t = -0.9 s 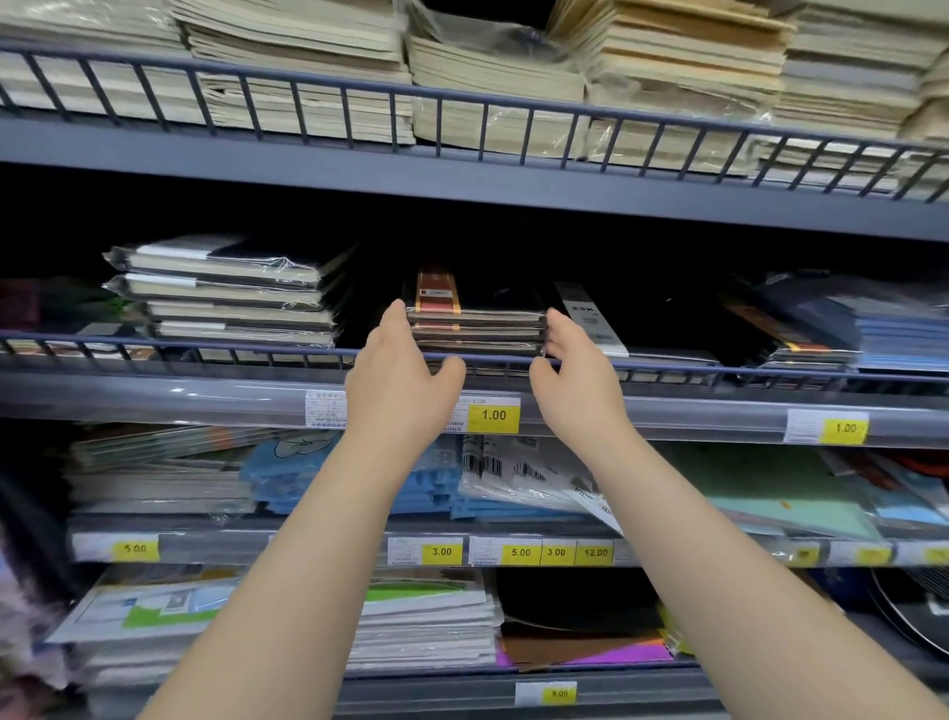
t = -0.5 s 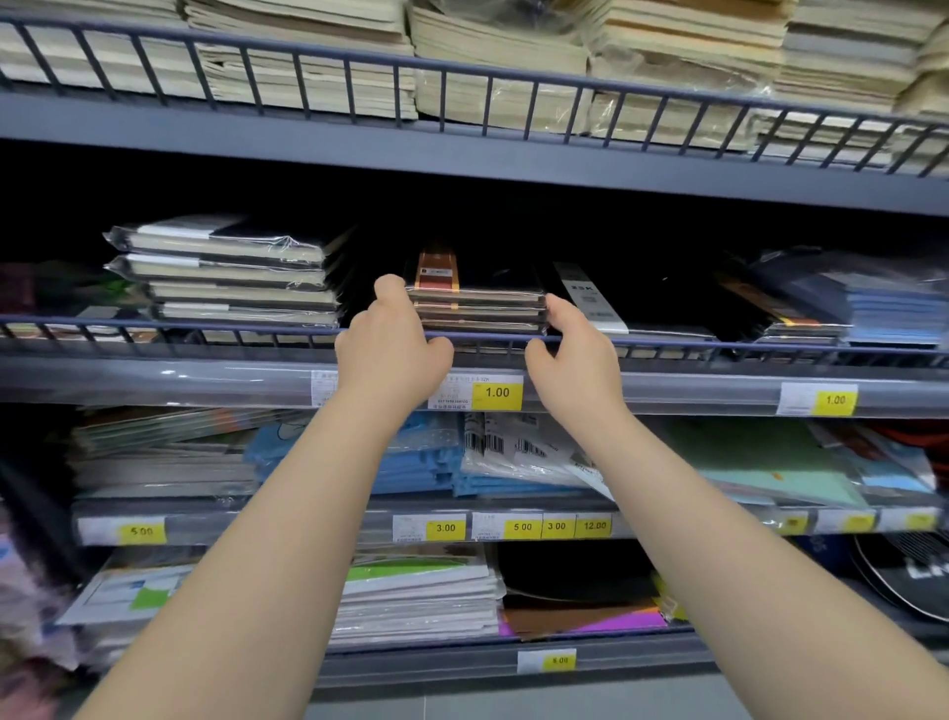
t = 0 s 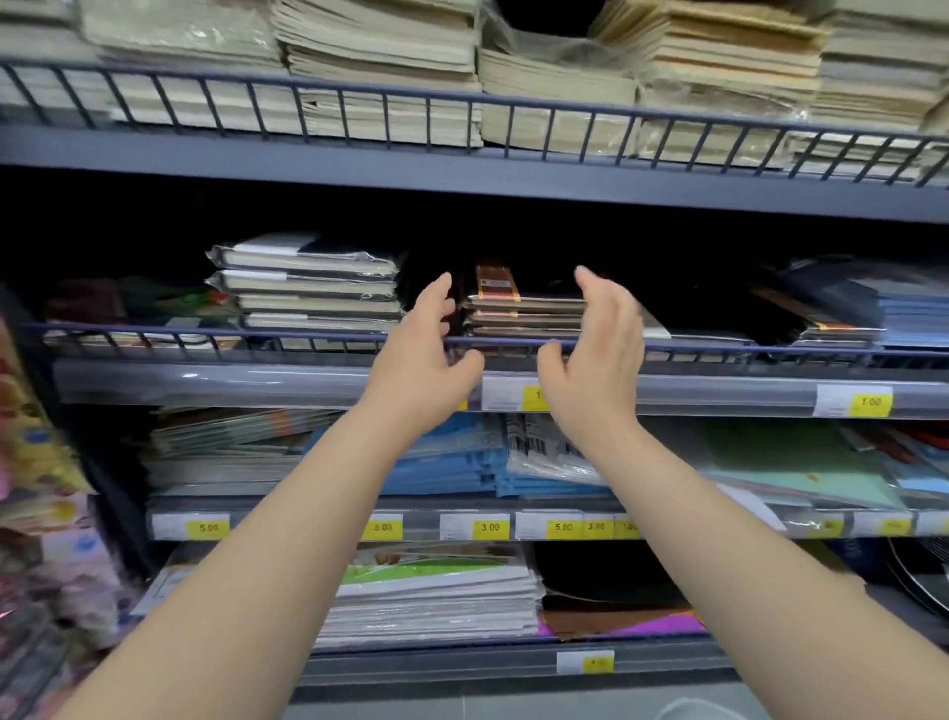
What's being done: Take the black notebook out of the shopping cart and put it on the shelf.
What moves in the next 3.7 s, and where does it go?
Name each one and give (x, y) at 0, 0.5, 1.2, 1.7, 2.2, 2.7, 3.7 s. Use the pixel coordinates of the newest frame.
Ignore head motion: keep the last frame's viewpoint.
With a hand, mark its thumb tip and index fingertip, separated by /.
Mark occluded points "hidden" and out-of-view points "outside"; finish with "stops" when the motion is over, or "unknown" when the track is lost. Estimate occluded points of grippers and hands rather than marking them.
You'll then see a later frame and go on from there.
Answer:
stack of black notebooks with white bands: (311, 285) (311, 285) (311, 285) (337, 285) (342, 284) (345, 287) (346, 291)
left hand: (478, 347)/(448, 276) (260, 346)/(211, 278) (258, 306)/(217, 250) (296, 304)/(251, 273) (294, 304)/(254, 297) (307, 308)/(264, 285) (312, 389)/(282, 316)
right hand: (559, 337)/(583, 273) (354, 364)/(352, 285) (361, 328)/(385, 251) (372, 337)/(407, 252) (387, 343)/(412, 255) (389, 329)/(419, 270) (365, 384)/(383, 315)

